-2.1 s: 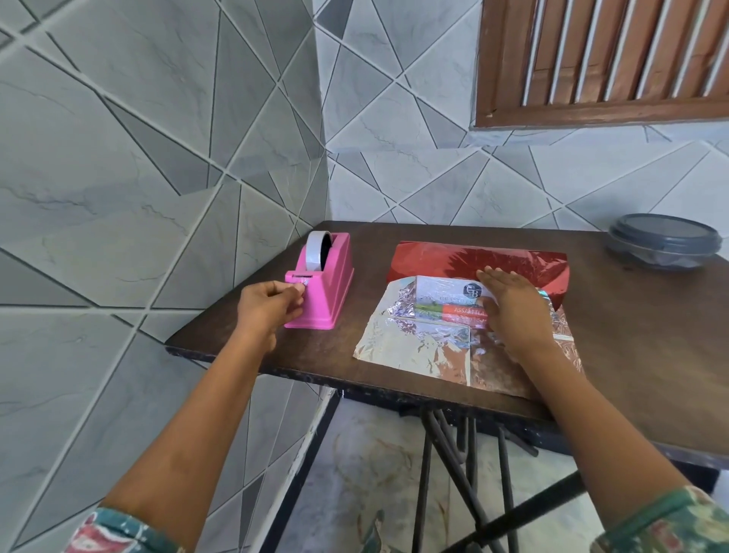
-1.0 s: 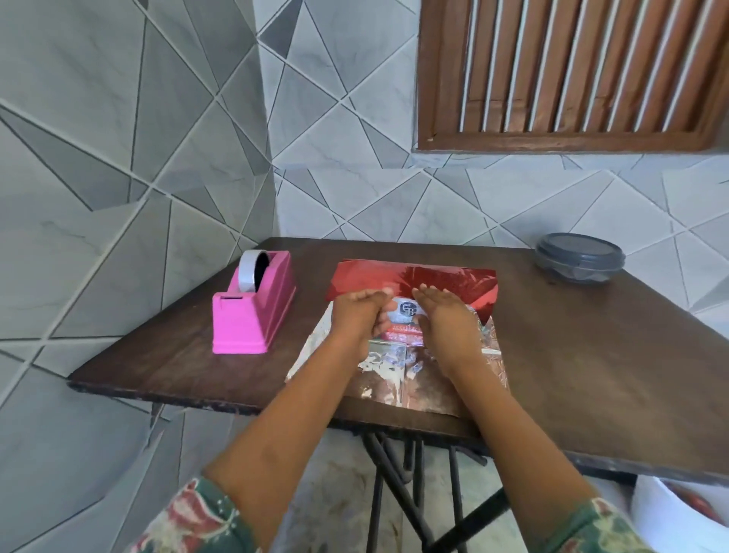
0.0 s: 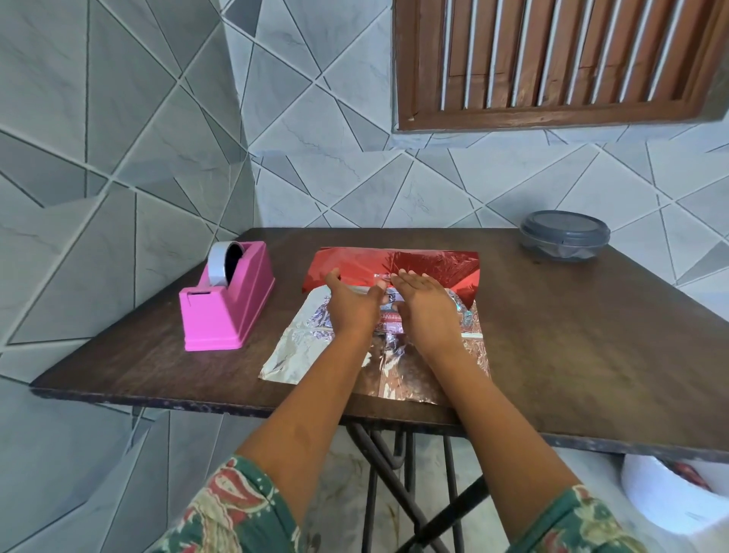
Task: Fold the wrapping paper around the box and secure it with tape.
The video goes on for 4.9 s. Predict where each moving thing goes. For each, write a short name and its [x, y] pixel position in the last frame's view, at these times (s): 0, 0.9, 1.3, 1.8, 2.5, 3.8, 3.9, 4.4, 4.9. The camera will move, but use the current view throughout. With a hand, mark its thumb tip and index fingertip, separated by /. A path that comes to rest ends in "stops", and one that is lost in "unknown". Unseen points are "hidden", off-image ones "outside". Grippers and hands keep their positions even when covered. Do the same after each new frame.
printed tea box: [390, 312] [386, 311] [380, 309] [383, 310] [383, 311] [363, 308] stops
left hand: [385, 280]/[342, 269] [381, 288]/[327, 267] [359, 302]/[335, 253] [377, 294]/[377, 281] [370, 314]/[374, 281] [175, 256]/[176, 268] [177, 273]/[171, 293] [209, 281]/[199, 295] [211, 279]/[209, 286]
right hand: [403, 314]/[396, 284] [402, 302]/[395, 272] [398, 298]/[392, 267] [401, 314]/[409, 265] [409, 323]/[401, 287] [375, 316]/[367, 286] stops

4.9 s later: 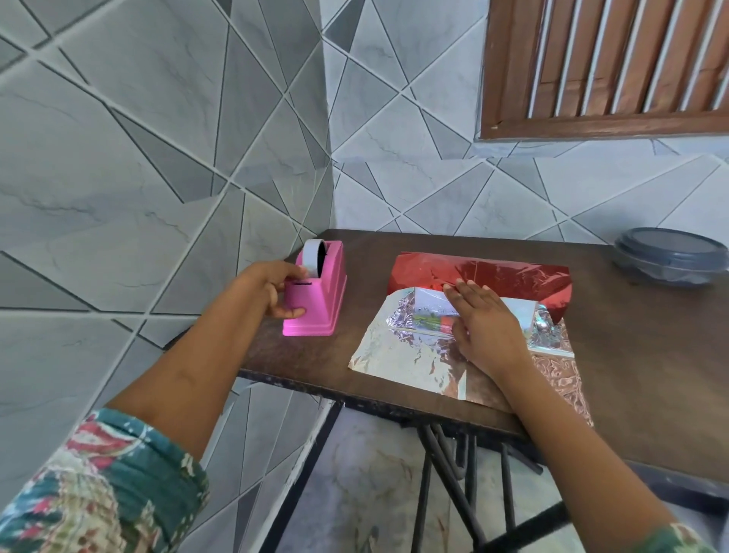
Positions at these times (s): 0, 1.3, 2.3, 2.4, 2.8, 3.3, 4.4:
piece of clear tape: hidden [385, 270] [433, 287] [433, 287] [430, 288] [436, 289] hidden
left hand: [309, 273]/[307, 280] [378, 269]/[385, 264] [429, 288]/[452, 241] [429, 287]/[453, 242] [430, 288]/[424, 236] [434, 289]/[434, 286] [423, 280]/[429, 273]

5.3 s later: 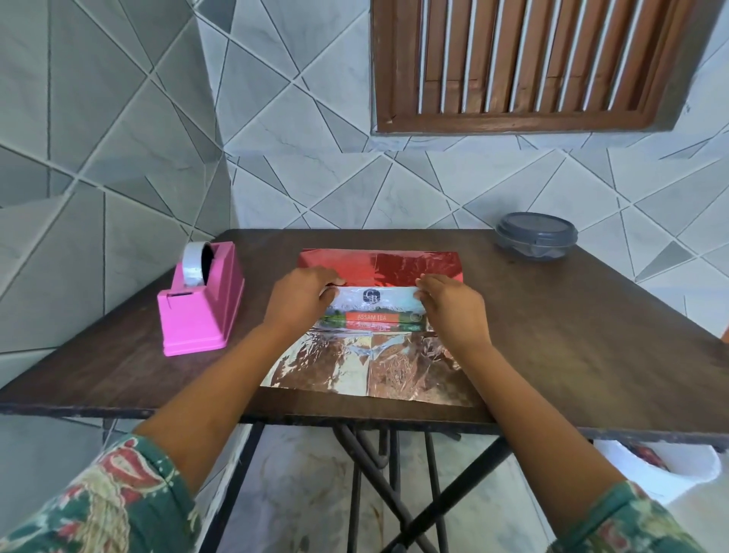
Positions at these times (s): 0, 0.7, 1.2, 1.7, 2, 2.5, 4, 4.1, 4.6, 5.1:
piece of clear tape: hidden hidden hidden hidden hidden [181, 299] [183, 286] [238, 272] [364, 276] [376, 278]
left hand: [334, 286]/[340, 278] [173, 246]/[179, 249] [186, 280]/[173, 296] [196, 270]/[192, 282] [185, 273]/[184, 278] [183, 308]/[175, 315] [186, 294]/[186, 298] [238, 285]/[242, 287] [367, 282]/[375, 269] [375, 279]/[378, 278]
right hand: [423, 294]/[422, 291] [428, 316]/[423, 290] [432, 313]/[425, 285] [431, 311]/[425, 284] [430, 308]/[425, 284] [429, 302]/[426, 283] [428, 303]/[425, 283] [429, 306]/[424, 283] stops

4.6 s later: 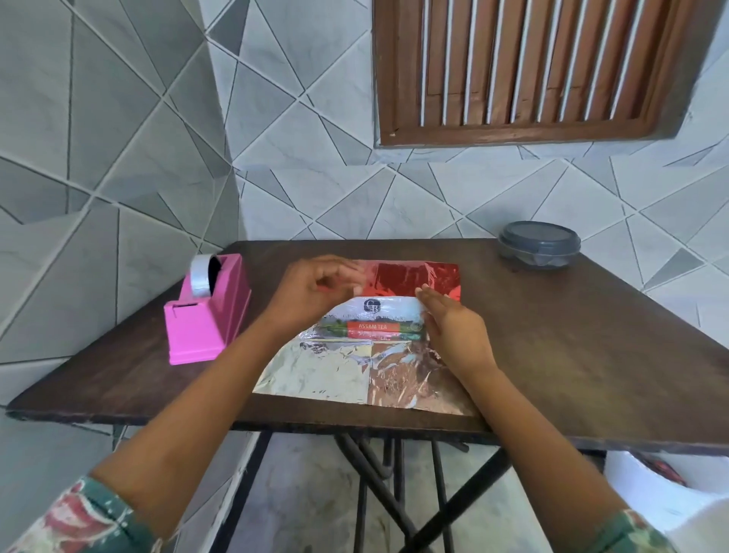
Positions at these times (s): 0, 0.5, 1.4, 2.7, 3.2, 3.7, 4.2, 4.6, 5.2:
printed tea box: [371, 319] [372, 319] [381, 323] [395, 321] [372, 319] [387, 322] [385, 321] [382, 320] [366, 319]
piece of clear tape: [362, 286] [375, 288] [423, 292] [412, 294] hidden hidden hidden hidden hidden
left hand: [365, 292]/[372, 280] [374, 289]/[377, 288] [417, 291]/[421, 297] [419, 288]/[393, 281] [372, 296]/[344, 288] [398, 299]/[401, 293] [386, 304]/[390, 285] [383, 302]/[390, 285] [336, 269]/[349, 264]
right hand: [429, 319]/[420, 292] [427, 320]/[419, 293] [426, 306]/[434, 268] [436, 314]/[420, 281] [434, 313]/[424, 283] [437, 313]/[428, 279] [425, 327]/[417, 295] [411, 317]/[421, 286] [393, 311]/[400, 268]

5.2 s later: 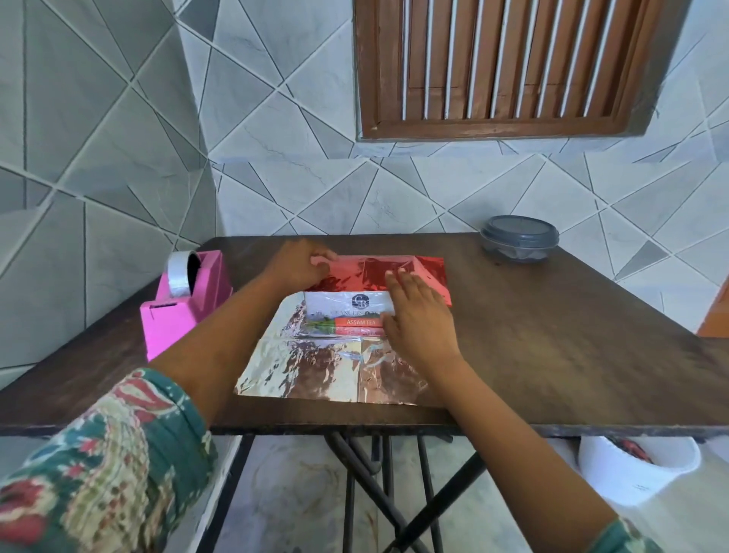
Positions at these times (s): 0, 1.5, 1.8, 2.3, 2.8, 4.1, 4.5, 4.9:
red and silver foil wrapping paper: [359, 328] [369, 321] [365, 319] [342, 318] [353, 319] [349, 305] [348, 302] [348, 309]
left hand: [323, 265]/[336, 260] [326, 299]/[332, 294] [333, 323]/[342, 286] [321, 247]/[316, 260] [327, 268]/[327, 258] [334, 238]/[342, 231] [338, 239]/[335, 240] [330, 263]/[338, 256]
right hand: [382, 306]/[388, 263] [364, 284]/[354, 264] [375, 281]/[384, 288] [349, 277]/[349, 257] [331, 292]/[343, 270] [325, 310]/[340, 275] [325, 318]/[341, 278] [321, 319]/[355, 279]

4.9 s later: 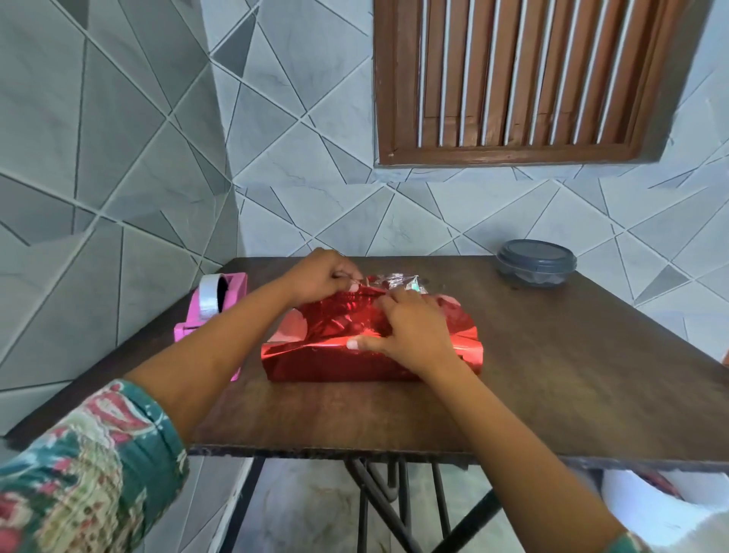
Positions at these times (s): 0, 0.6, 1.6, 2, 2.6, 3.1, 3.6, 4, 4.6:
red and silver foil wrapping paper: [370, 333] [365, 342] [382, 342] [381, 341] [383, 345] [372, 347] [370, 347] [372, 345] [378, 337]
left hand: [352, 287]/[360, 281] [347, 307]/[364, 303] [334, 310]/[362, 307] [331, 314]/[360, 312] [333, 314]/[360, 313] [332, 309]/[362, 309] [344, 322]/[363, 316] [344, 363]/[362, 315] [345, 348]/[361, 306]
right hand: [346, 344]/[377, 303] [363, 353]/[370, 302] [454, 305]/[453, 308] [448, 305]/[456, 314] [453, 313]/[445, 305] [381, 375]/[382, 295] [384, 368]/[391, 315] [383, 376]/[378, 304] [367, 355]/[373, 306]

